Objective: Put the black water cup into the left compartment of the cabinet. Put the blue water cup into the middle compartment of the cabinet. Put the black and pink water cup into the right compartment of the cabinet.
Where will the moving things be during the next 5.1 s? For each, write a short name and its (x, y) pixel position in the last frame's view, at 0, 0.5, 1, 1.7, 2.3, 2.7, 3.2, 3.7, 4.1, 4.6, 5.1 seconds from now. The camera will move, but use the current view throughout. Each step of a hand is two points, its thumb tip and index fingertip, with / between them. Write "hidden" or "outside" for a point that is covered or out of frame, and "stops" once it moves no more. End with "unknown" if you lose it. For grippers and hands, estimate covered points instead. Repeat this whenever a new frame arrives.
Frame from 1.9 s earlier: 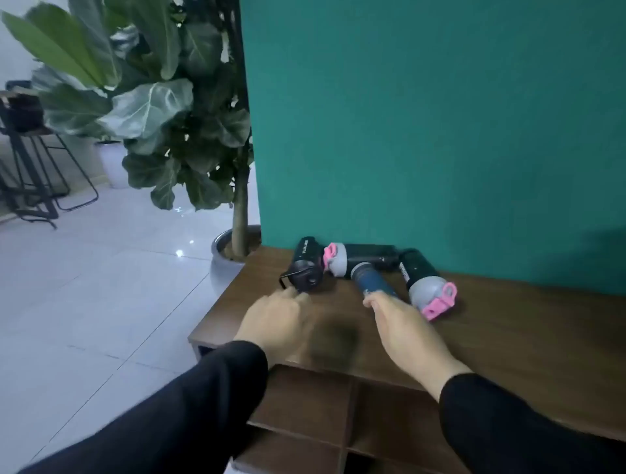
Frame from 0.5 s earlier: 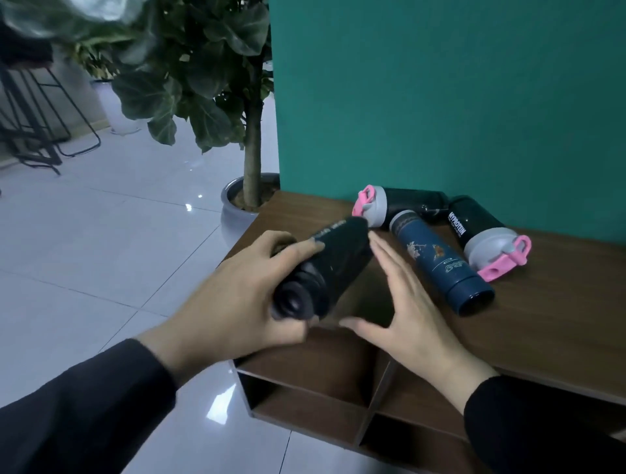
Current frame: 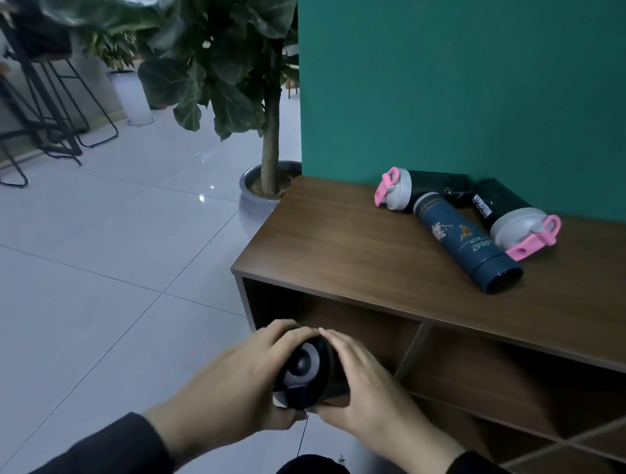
black water bottle with loop handle: (309, 374) (305, 317) (300, 330) (290, 320) stops
blue patterned thermos: (466, 242) (466, 242) (466, 242) (463, 237) (449, 403) (386, 366) (355, 327) (353, 329) (355, 334) stops
black shaker with gray and pink lid: (511, 217) (511, 217) (511, 217) (511, 217) (511, 217) (511, 217) (511, 217) (511, 217) (511, 217) (511, 217) (527, 219)
left hand: (302, 423)/(322, 333) (306, 341)/(297, 299) (311, 326)/(290, 295) (307, 328)/(303, 322) (439, 430)/(427, 353) (389, 388)/(378, 355) (354, 338)/(347, 316) (364, 350)/(335, 314) (361, 375)/(361, 374) (375, 372)/(372, 370) (375, 371)/(376, 372)
right hand: (305, 402)/(316, 323) (330, 376)/(323, 352) (366, 311)/(360, 296) (465, 272)/(501, 250) outside/(461, 375) (356, 389)/(391, 349) (339, 341)/(364, 312) (351, 352)/(366, 332) (427, 365)/(417, 390) (519, 244)/(576, 241) (514, 220)/(570, 219)

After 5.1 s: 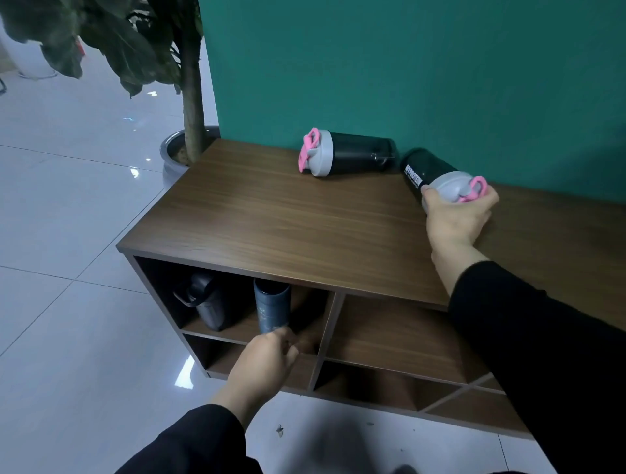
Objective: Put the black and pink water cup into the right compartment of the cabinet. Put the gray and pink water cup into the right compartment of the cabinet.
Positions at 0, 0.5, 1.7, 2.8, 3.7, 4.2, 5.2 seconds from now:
black shaker with gray and pink lid: (440, 183) (511, 381) (377, 322) stops
black shaker with gray and pink lid: (346, 153) (346, 153) (346, 153) (341, 155) (509, 367) (452, 366) (449, 342)
left hand: (293, 346)/(295, 346) (320, 349)/(320, 355) (334, 356)/(341, 348) (289, 235)/(281, 230) (497, 429)/(462, 328) (445, 416)/(419, 362) (458, 367)/(439, 323)
right hand: (426, 183)/(476, 181) outside/(596, 347) (382, 342)/(400, 307) (332, 177)/(329, 121) unknown

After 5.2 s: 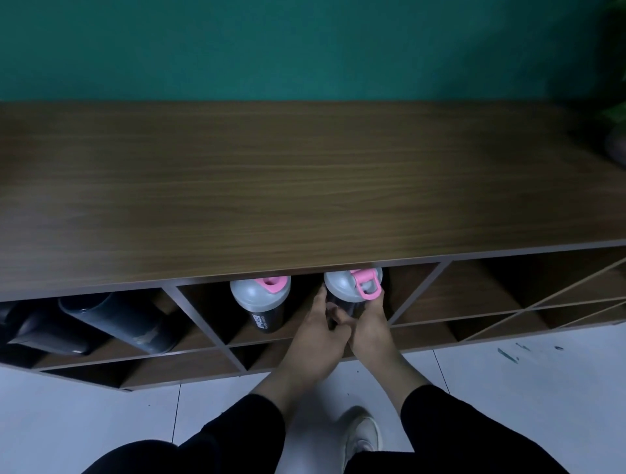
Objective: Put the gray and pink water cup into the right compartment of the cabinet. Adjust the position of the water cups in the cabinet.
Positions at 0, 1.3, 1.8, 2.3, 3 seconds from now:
blue patterned thermos: (122, 321) (122, 321) (122, 321) (122, 321) (143, 315)
left hand: (348, 325)/(331, 279) (263, 321)/(253, 289) (254, 330)/(251, 312) (102, 373)/(113, 355) (108, 349)/(123, 326)
right hand: (353, 286)/(349, 279) (283, 323)/(283, 292) (289, 341)/(282, 346) (154, 375)/(165, 335) (156, 341)/(174, 314)

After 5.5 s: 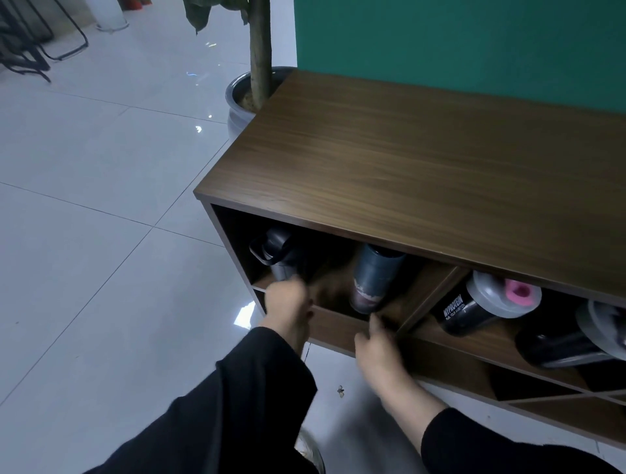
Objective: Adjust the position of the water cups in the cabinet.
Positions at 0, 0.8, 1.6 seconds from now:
left hand: (293, 283)/(301, 281) (279, 275)/(273, 259) (371, 301)/(363, 277)
right hand: (359, 339)/(369, 320) (303, 290)/(312, 258) (366, 323)/(386, 294)

